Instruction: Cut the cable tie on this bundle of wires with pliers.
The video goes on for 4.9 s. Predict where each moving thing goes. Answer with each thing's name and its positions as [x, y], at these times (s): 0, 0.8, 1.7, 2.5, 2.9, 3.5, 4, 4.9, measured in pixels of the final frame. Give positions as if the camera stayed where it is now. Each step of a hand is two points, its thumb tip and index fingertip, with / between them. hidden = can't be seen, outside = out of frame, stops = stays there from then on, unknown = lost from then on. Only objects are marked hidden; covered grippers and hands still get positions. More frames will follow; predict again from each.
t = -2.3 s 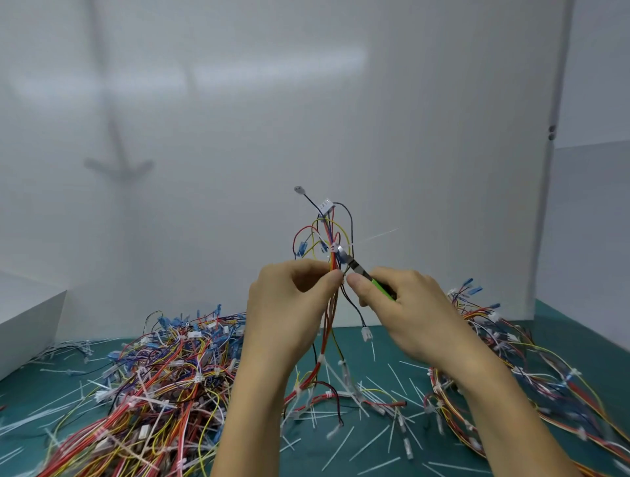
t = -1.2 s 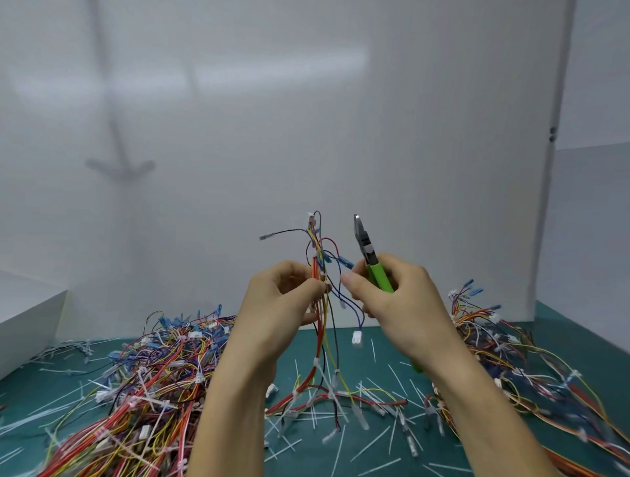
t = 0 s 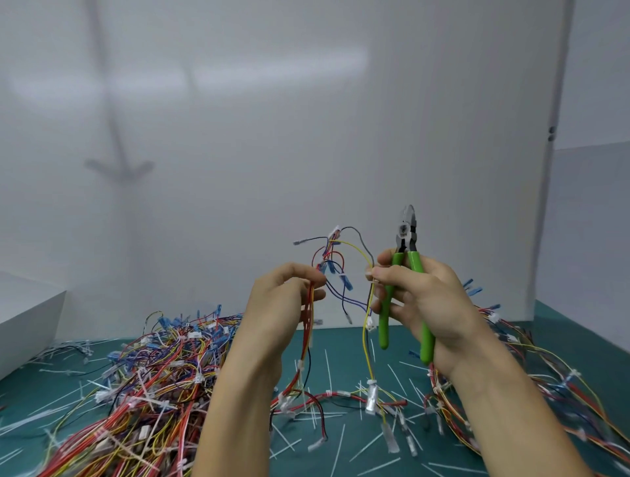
green-handled cutting pliers: [407, 269] [389, 273] [362, 317] [364, 316] [361, 319] [364, 316] stops
multicolored wire bundle with connectors: [313, 305] [337, 303] [322, 302] [324, 302] [321, 301] [323, 301] [326, 301] [327, 304]
left hand: [299, 290]/[328, 283] [334, 267]/[338, 279] [314, 253]/[322, 258] [319, 255]/[325, 260] [316, 255]/[323, 259] [319, 256]/[325, 260] [324, 256]/[328, 263] [325, 260]/[345, 263]
right hand: [368, 273]/[374, 264] [353, 268]/[356, 273] [346, 272]/[339, 335] [349, 275]/[343, 336] [346, 277]/[341, 336] [343, 276]/[343, 332] [349, 270]/[343, 328] [343, 271]/[339, 334]

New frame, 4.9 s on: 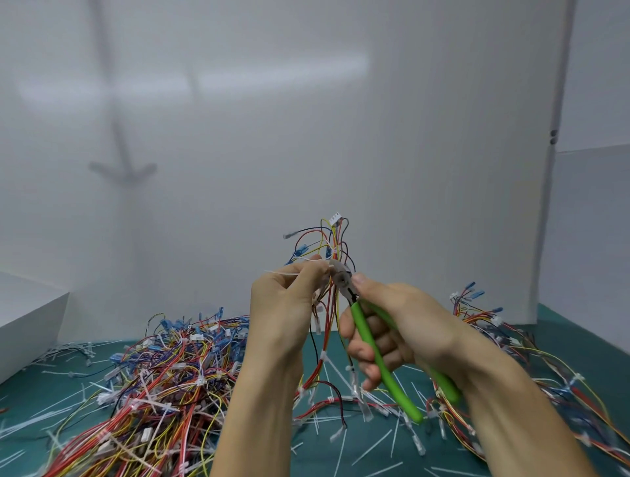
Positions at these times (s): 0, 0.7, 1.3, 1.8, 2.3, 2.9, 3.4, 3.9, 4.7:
green-handled cutting pliers: [365, 317] [382, 296] [397, 277] [416, 270] [405, 274] [370, 311] [371, 310] [377, 276] [384, 297]
multicolored wire bundle with connectors: [330, 307] [333, 297] [362, 298] [374, 293] [357, 294] [340, 320] [339, 322] [326, 320] [325, 314]
left hand: [327, 263]/[347, 266] [329, 238]/[345, 262] [325, 238]/[350, 249] [361, 292]/[357, 291] [339, 289]/[338, 286] [330, 281]/[328, 285] [334, 282]/[332, 285] [303, 280]/[306, 286] [322, 299]/[303, 273]
right hand: [345, 274]/[341, 337] [368, 253]/[358, 311] [356, 275]/[366, 282] [380, 268]/[377, 270] [374, 253]/[376, 280] [334, 296]/[365, 311] [335, 296]/[379, 325] [361, 267]/[365, 311] [341, 291]/[358, 291]

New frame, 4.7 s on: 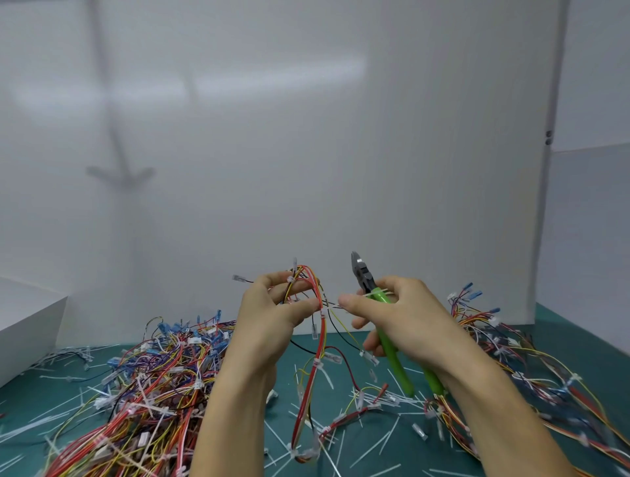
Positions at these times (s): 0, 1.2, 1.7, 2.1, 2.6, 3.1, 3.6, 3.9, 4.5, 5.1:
green-handled cutting pliers: [380, 299] [386, 281] [380, 286] [355, 284] [375, 309] [368, 305] [343, 294] [362, 326] [371, 310] [370, 295]
multicolored wire bundle with connectors: [322, 317] [352, 310] [341, 314] [330, 316] [330, 316] [326, 317] [322, 316] [326, 317] [321, 314] [337, 309]
left hand: [319, 301]/[299, 275] [349, 284]/[353, 292] [340, 286]/[343, 297] [332, 282]/[336, 285] [331, 279]/[334, 286] [329, 286]/[328, 288] [325, 285]/[327, 287] [325, 285]/[325, 284] [311, 281]/[310, 273] [332, 292]/[311, 256]
right hand: [337, 294]/[355, 292] [351, 280]/[356, 274] [347, 283]/[346, 288] [349, 282]/[357, 323] [341, 291]/[370, 324] [340, 294]/[366, 329] [336, 293]/[357, 341] [344, 283]/[343, 335] [332, 325]/[338, 316] [328, 295]/[337, 297]

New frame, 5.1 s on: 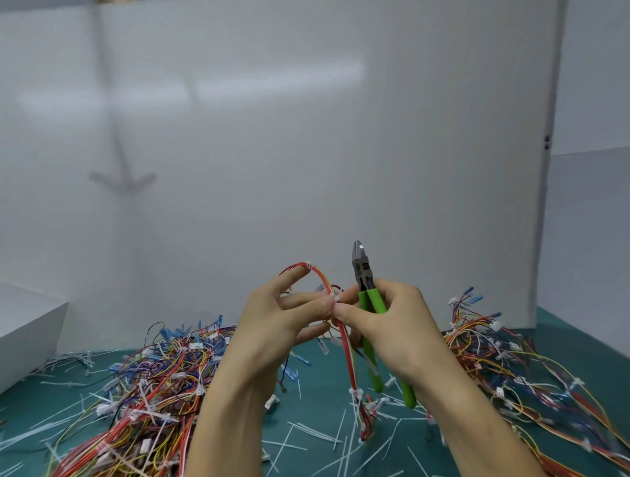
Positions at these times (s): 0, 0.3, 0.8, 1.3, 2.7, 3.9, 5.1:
green-handled cutting pliers: [372, 301] [370, 307] [371, 321] [370, 321] [373, 311] [400, 291] [368, 323]
multicolored wire bundle with connectors: [339, 315] [333, 316] [323, 316] [325, 316] [329, 321] [337, 332] [323, 327]
left hand: [334, 298]/[313, 261] [328, 298]/[305, 264] [315, 292]/[288, 262] [318, 291]/[290, 259] [324, 295]/[306, 266] [339, 307]/[346, 305] [313, 299]/[321, 289]
right hand: [330, 301]/[339, 303] [330, 298]/[342, 311] [336, 313]/[352, 322] [331, 318]/[358, 330] [325, 314]/[341, 329] [365, 277]/[364, 286] [327, 312]/[372, 329]

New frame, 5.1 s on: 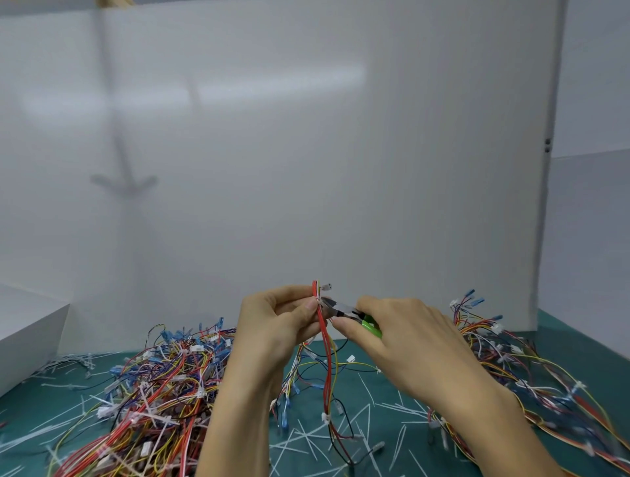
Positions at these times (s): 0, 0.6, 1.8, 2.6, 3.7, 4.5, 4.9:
green-handled cutting pliers: [369, 326] [347, 315] hidden [339, 330] [401, 306] [355, 385] [425, 301]
multicolored wire bundle with connectors: [324, 329] [322, 330] [325, 307] [324, 303] [372, 344] [307, 386] [301, 348]
left hand: [315, 302]/[323, 292] [313, 301]/[320, 291] [332, 309]/[333, 310] [326, 300]/[329, 297] [365, 357]/[379, 334] [332, 339]/[336, 333] [312, 340]/[326, 296]
right hand: [329, 315]/[374, 332] [342, 310]/[362, 360] [349, 298]/[360, 347] [336, 331]/[370, 375] [361, 292]/[363, 302] [334, 420]/[329, 406] [405, 288]/[396, 288]

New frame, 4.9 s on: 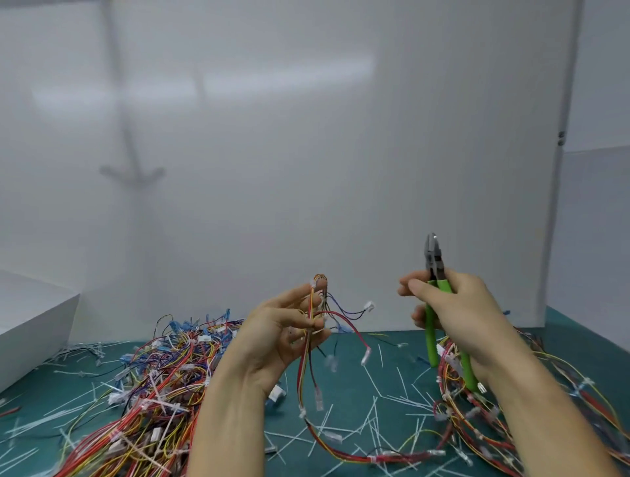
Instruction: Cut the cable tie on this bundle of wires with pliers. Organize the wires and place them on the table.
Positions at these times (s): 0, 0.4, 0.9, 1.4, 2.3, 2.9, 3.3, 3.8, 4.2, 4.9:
green-handled cutting pliers: [439, 290] [435, 309] hidden hidden [425, 393] [453, 416] [414, 414] stops
multicolored wire bundle with connectors: [308, 339] [301, 316] [295, 307] [317, 302] [222, 248] [262, 262] [279, 267] [352, 297] [378, 287] [445, 271]
left hand: [319, 331]/[333, 288] [307, 319]/[323, 265] [292, 310]/[311, 254] [309, 336]/[348, 316] [180, 207]/[210, 214] [232, 211]/[263, 222] [250, 222]/[279, 227] [368, 265]/[368, 232] [364, 280]/[383, 238] [337, 284]/[333, 273]
right hand: [413, 281]/[404, 281] [397, 315]/[385, 306] [372, 319]/[364, 304] [382, 260]/[364, 260] [385, 324]/[388, 352] [378, 390]/[405, 374] [370, 348]/[398, 340] [351, 250]/[349, 236] [390, 244]/[388, 247] [439, 230]/[421, 228]

